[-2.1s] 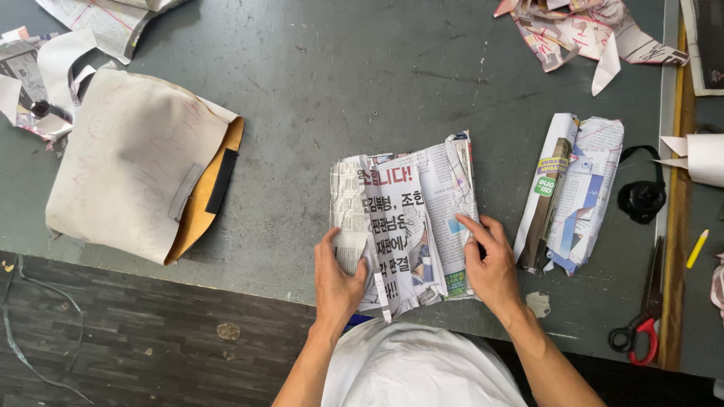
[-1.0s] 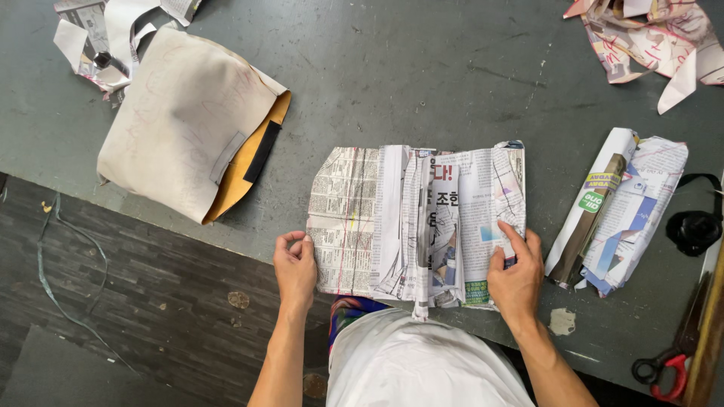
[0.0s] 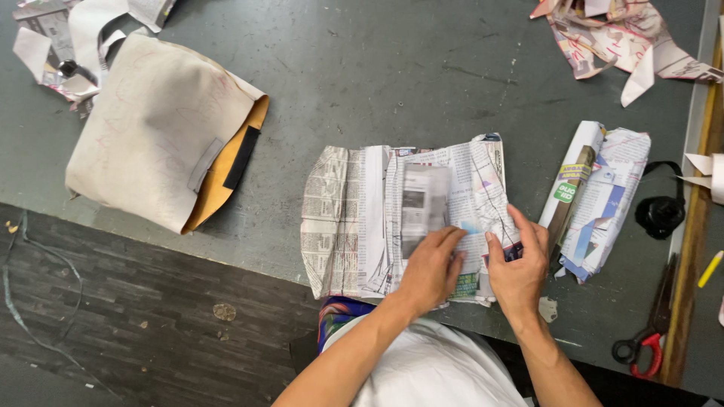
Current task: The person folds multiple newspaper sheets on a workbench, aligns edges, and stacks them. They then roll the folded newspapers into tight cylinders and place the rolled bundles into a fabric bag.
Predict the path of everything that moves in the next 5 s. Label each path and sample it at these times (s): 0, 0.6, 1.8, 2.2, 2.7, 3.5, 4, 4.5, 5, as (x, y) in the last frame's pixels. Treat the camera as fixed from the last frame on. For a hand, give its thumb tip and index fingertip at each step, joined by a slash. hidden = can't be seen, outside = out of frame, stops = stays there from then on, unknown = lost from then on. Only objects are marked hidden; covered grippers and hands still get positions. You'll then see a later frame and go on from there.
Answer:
stack of newspaper pattern sheets: (407, 222) (437, 218) (412, 222) (412, 222) (413, 226) (412, 230) (419, 228) (433, 230) (424, 224)
left hand: (462, 253)/(465, 229) (502, 267)/(500, 222) (335, 246)/(312, 214) (431, 262)/(423, 234) (387, 252)/(362, 220) (370, 232)/(342, 205) (395, 250)/(355, 211) (392, 245)/(365, 221) (377, 226)/(353, 208)
right hand: (490, 239)/(510, 212) (571, 245)/(579, 234) (484, 251)/(491, 243) (451, 265)/(450, 252) (488, 237)/(503, 217) (490, 237)/(516, 216) (516, 231)/(520, 215) (532, 242)/(540, 222) (527, 242)/(551, 212)

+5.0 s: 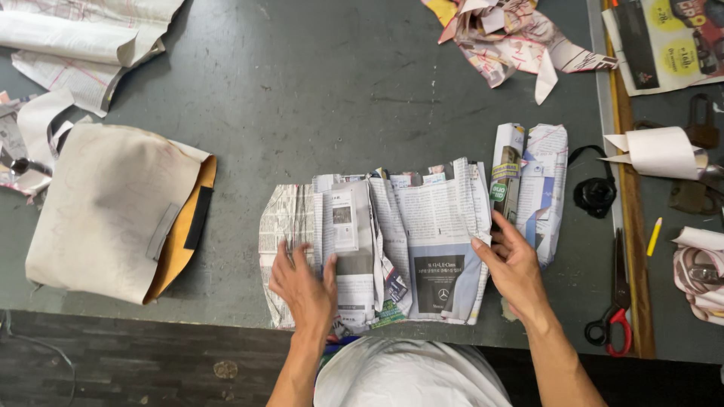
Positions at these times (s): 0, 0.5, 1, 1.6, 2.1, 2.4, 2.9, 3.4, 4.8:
stack of newspaper pattern sheets: (377, 246) (344, 255) (344, 252) (342, 241) (333, 242) (333, 236) (332, 227) (332, 237) (325, 215)
left hand: (333, 258)/(308, 246) (373, 273)/(377, 249) (304, 289)/(253, 279) (277, 287)/(253, 284) (288, 274)/(266, 258) (321, 278)/(296, 252) (344, 291)/(327, 269) (269, 234)/(242, 218) (265, 120)/(259, 113)
right hand: (473, 243)/(490, 211) (390, 267)/(393, 236) (434, 257)/(391, 241) (431, 192)/(423, 180) (421, 214)/(414, 183) (416, 275)/(376, 258) (394, 271)/(382, 255) (390, 276)/(375, 243) (374, 269)/(344, 240)

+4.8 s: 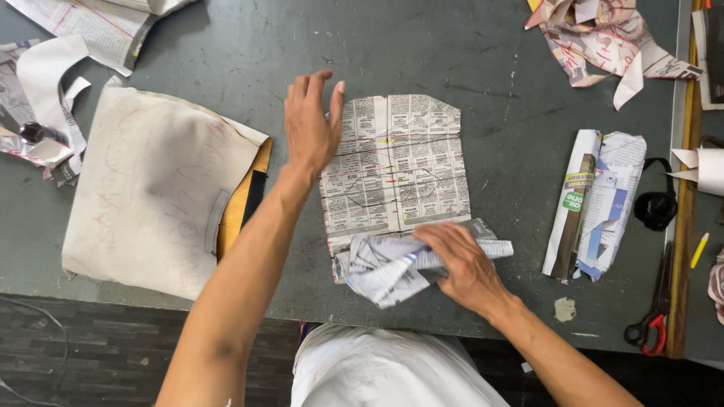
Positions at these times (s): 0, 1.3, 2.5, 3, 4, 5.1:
stack of newspaper pattern sheets: (398, 206) (406, 217) (414, 220) stops
left hand: (340, 85)/(330, 74) (355, 178)/(357, 171) (350, 144)/(344, 125) (394, 235)/(392, 214) (387, 247)/(388, 231) (368, 217)/(380, 216)
right hand: (437, 264)/(416, 234) (412, 311)/(421, 286) (424, 269)/(419, 259) (423, 271)/(418, 259) (440, 258)/(436, 247) (435, 251)/(443, 202)

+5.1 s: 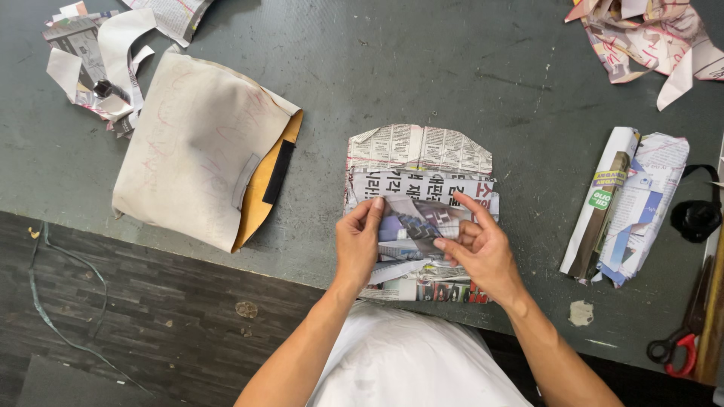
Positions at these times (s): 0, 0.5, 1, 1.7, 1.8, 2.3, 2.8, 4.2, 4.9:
stack of newspaper pattern sheets: (420, 210) (420, 210) (420, 210) (420, 210) (420, 210) (412, 213) (418, 212) (402, 159) (404, 155)
small newspaper pattern piece: (409, 226) (420, 212) (501, 118) (440, 207) (435, 214) (426, 234) hidden hidden hidden
left hand: (379, 203)/(391, 205) (385, 218)/(393, 196) (409, 219)/(412, 203) (448, 230)/(445, 201) (448, 236)/(441, 198) (369, 293)/(381, 266) (382, 250)/(384, 238) (415, 209)/(402, 184) (400, 152)/(385, 122)
right hand: (440, 242)/(454, 196) (497, 198)/(489, 179) (521, 118)/(511, 113) (455, 224)/(472, 166) (455, 212)/(445, 189) (451, 228)/(451, 217) (428, 286)/(417, 259) (432, 212)/(417, 187) outside

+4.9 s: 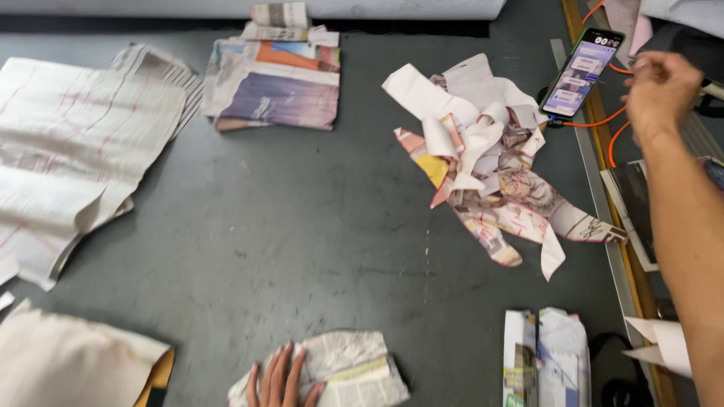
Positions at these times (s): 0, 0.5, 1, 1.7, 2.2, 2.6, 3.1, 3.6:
stack of newspaper pattern sheets: (328, 375) (343, 359) (333, 364) (324, 391) outside outside (391, 404) (488, 385)
left hand: (320, 378)/(298, 350) (316, 360)/(296, 333) (310, 364)/(290, 333) (341, 390)/(330, 373) outside outside outside outside
right hand: (637, 66)/(634, 55) (627, 45)/(626, 37) unknown

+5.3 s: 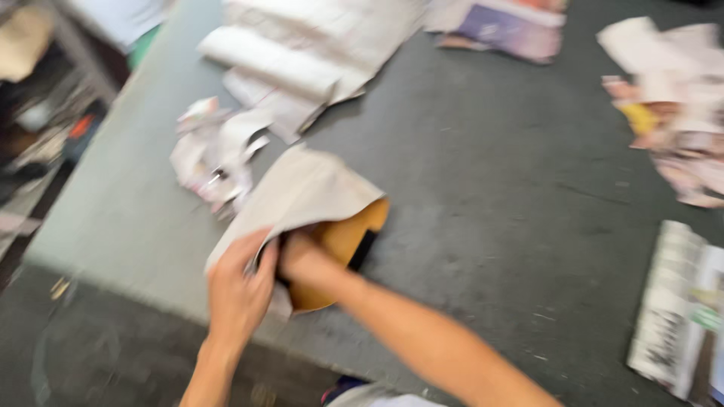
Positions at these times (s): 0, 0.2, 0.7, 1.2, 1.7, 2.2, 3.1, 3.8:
cream fabric bag with yellow lining: (296, 224) (317, 219) (323, 212) (324, 214) (346, 230) (340, 224) (352, 243) (338, 225)
black fabric scrap: hidden (295, 266) (479, 233) (507, 218) stops
pale pink paper bundle: hidden hidden (330, 219) (330, 219) hidden hidden hidden (549, 261)
left hand: (269, 244)/(266, 227) (288, 246)/(288, 232) (259, 209)/(259, 214) (298, 240)/(293, 228) (310, 214)/(301, 200) (309, 218)/(299, 202) (343, 224)/(319, 193) (374, 226)/(362, 194)
right hand: (268, 243)/(266, 228) (286, 254)/(290, 234) (475, 244)/(472, 238) (386, 236)/(380, 221) (342, 233)/(338, 217) (347, 234)/(345, 215) (361, 238)/(366, 216) (557, 263)/(547, 248)

